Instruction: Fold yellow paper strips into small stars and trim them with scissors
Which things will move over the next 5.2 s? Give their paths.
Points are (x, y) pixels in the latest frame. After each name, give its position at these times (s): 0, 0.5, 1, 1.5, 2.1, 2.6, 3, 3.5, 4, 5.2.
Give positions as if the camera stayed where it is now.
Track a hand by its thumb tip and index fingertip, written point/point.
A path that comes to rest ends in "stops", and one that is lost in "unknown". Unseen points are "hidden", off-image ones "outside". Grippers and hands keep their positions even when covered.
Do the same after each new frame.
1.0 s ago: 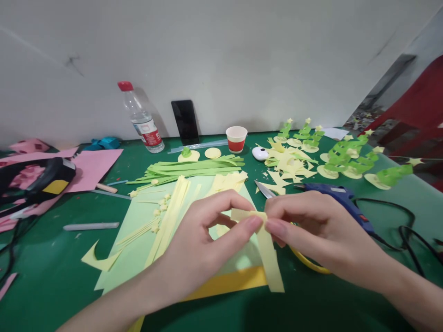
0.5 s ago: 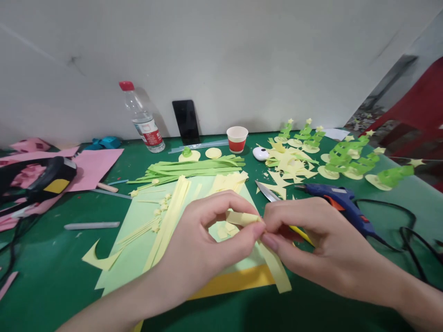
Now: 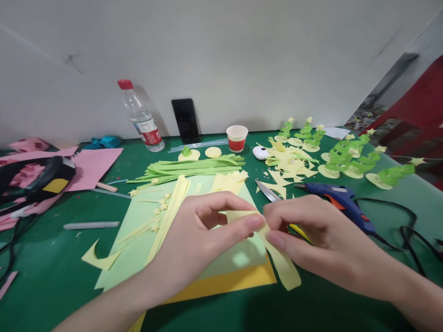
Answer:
yellow paper strip: (273, 251) (276, 253) (269, 251) (272, 254) (274, 247) (271, 243) (270, 241) (271, 241) (267, 241) (265, 243)
left hand: (261, 221)/(260, 235) (257, 217)/(264, 239) (264, 225)/(264, 240) (261, 232)/(264, 251) (264, 223)/(260, 247) (262, 221)/(256, 250) (267, 226)/(254, 251) (265, 229)/(263, 256) (261, 229)/(251, 264) (263, 225)/(262, 253)
right hand: (259, 233)/(286, 258) (262, 237)/(289, 264) (261, 235)/(286, 264) (257, 225)/(287, 261) (261, 218)/(274, 256) (265, 211)/(271, 246) (267, 212)/(283, 249) (271, 208)/(294, 246) (264, 221)/(299, 256) (263, 220)/(291, 255)

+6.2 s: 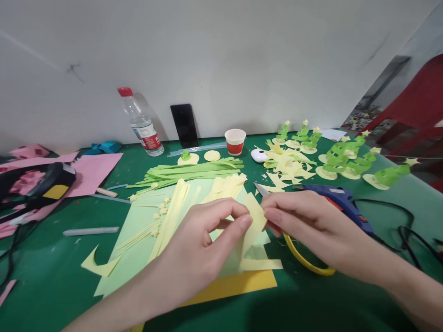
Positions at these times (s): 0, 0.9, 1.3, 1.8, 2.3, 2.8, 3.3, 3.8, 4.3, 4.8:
yellow paper strip: (253, 226) (256, 251) (208, 215) (215, 225) (205, 223) (211, 229) (211, 226) (213, 229) (202, 226) (214, 230)
left hand: (248, 216)/(248, 244) (262, 242)/(270, 214) (254, 211)/(250, 216) (258, 216)/(248, 222) (252, 217)/(252, 222) (259, 221)/(254, 234) (255, 217)/(251, 228) (256, 216)/(253, 232) (255, 214)/(249, 232) (256, 218)/(254, 232)
right hand: (258, 210)/(278, 242) (272, 230)/(288, 244) (263, 218)/(260, 241) (245, 230)/(267, 264) (242, 250)/(242, 254) (251, 229)/(263, 262) (246, 228)/(272, 259) (250, 224)/(279, 263) (244, 227)/(242, 258) (252, 228)/(265, 265)

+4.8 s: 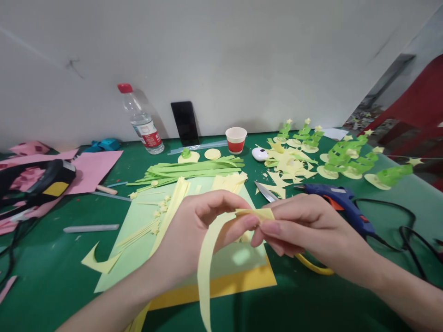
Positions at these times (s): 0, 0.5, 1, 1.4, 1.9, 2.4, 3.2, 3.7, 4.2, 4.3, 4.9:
yellow paper strip: (215, 229) (227, 228) (201, 226) (190, 208) (192, 204) (187, 210) (255, 199) (272, 196) (266, 203) (265, 203) (270, 197)
left hand: (257, 217)/(256, 230) (252, 216)/(262, 209) (258, 215)/(259, 235) (241, 215)/(252, 230) (243, 216)/(252, 228) (251, 218)/(259, 235) (256, 226)/(276, 229) (257, 226)/(259, 241) (251, 211)/(263, 222) (252, 212)/(263, 209) (251, 215)/(268, 221)
right hand: (253, 227)/(266, 264) (259, 224)/(283, 250) (272, 213)/(273, 245) (261, 217)/(265, 248) (261, 221)/(263, 251) (262, 224)/(277, 256) (255, 210)/(262, 244) (257, 233)/(267, 256) (261, 218)/(270, 248) (261, 215)/(269, 246) (260, 202)/(268, 234)

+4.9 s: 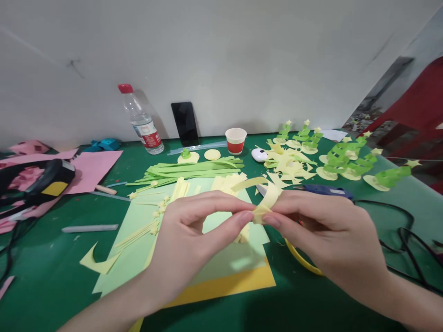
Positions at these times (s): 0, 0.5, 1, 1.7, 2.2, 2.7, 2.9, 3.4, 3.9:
yellow paper strip: (269, 198) (268, 198) (268, 201) (266, 196) (302, 207) (311, 254) (287, 268) (262, 235) (271, 237)
left hand: (250, 216)/(266, 222) (253, 219)/(258, 230) (259, 221)/(258, 248) (260, 222)/(261, 222) (234, 193)/(241, 205) (250, 211)/(260, 224) (253, 221)/(262, 220) (251, 224)/(261, 208) (247, 221)/(264, 238)
right hand: (259, 203)/(267, 234) (256, 216)/(276, 239) (254, 215)/(275, 236) (254, 211)/(267, 230) (259, 211)/(258, 222) (260, 208)/(266, 223) (264, 208)/(269, 227) (249, 216)/(264, 228) (262, 208)/(284, 229)

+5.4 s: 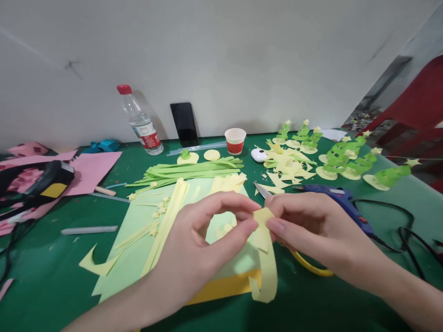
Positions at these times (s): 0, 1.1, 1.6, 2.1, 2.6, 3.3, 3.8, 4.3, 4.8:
yellow paper strip: (264, 240) (305, 235) (312, 211) (296, 225) (301, 221) (300, 225) (302, 226) (301, 231) (302, 231)
left hand: (253, 218)/(261, 221) (257, 224)/(252, 216) (259, 223)/(261, 212) (250, 220)/(262, 217) (251, 218)/(267, 219) (244, 211)/(247, 226) (246, 215)/(248, 239) (254, 217)/(262, 232) (251, 218)/(255, 233)
right hand: (260, 221)/(286, 251) (261, 223)/(280, 254) (257, 210)/(277, 244) (256, 221)/(293, 261) (263, 216)/(276, 250) (260, 216)/(261, 248) (262, 218)/(266, 245) (262, 216)/(263, 242) (263, 218)/(266, 241)

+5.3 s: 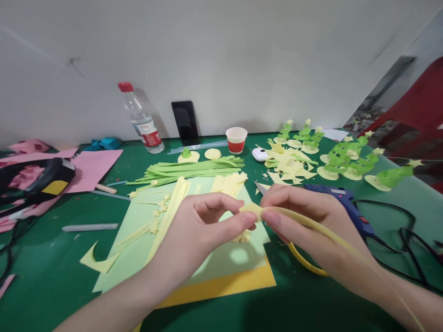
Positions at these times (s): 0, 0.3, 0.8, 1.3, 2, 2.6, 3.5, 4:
yellow paper strip: (305, 220) (306, 207) (258, 207) (260, 216) (260, 214) (259, 214) (262, 206) (255, 204)
left hand: (258, 214)/(248, 231) (256, 209)/(251, 217) (251, 213)/(252, 227) (245, 213)/(248, 244) (244, 217)/(252, 241) (244, 217)/(251, 245) (259, 215)/(263, 220) (253, 209)/(249, 213)
right hand: (254, 214)/(265, 229) (248, 209)/(281, 231) (251, 213)/(252, 200) (254, 218)/(266, 224) (253, 227)/(269, 229) (255, 220)/(267, 227) (264, 211)/(273, 223) (271, 205)/(264, 218)

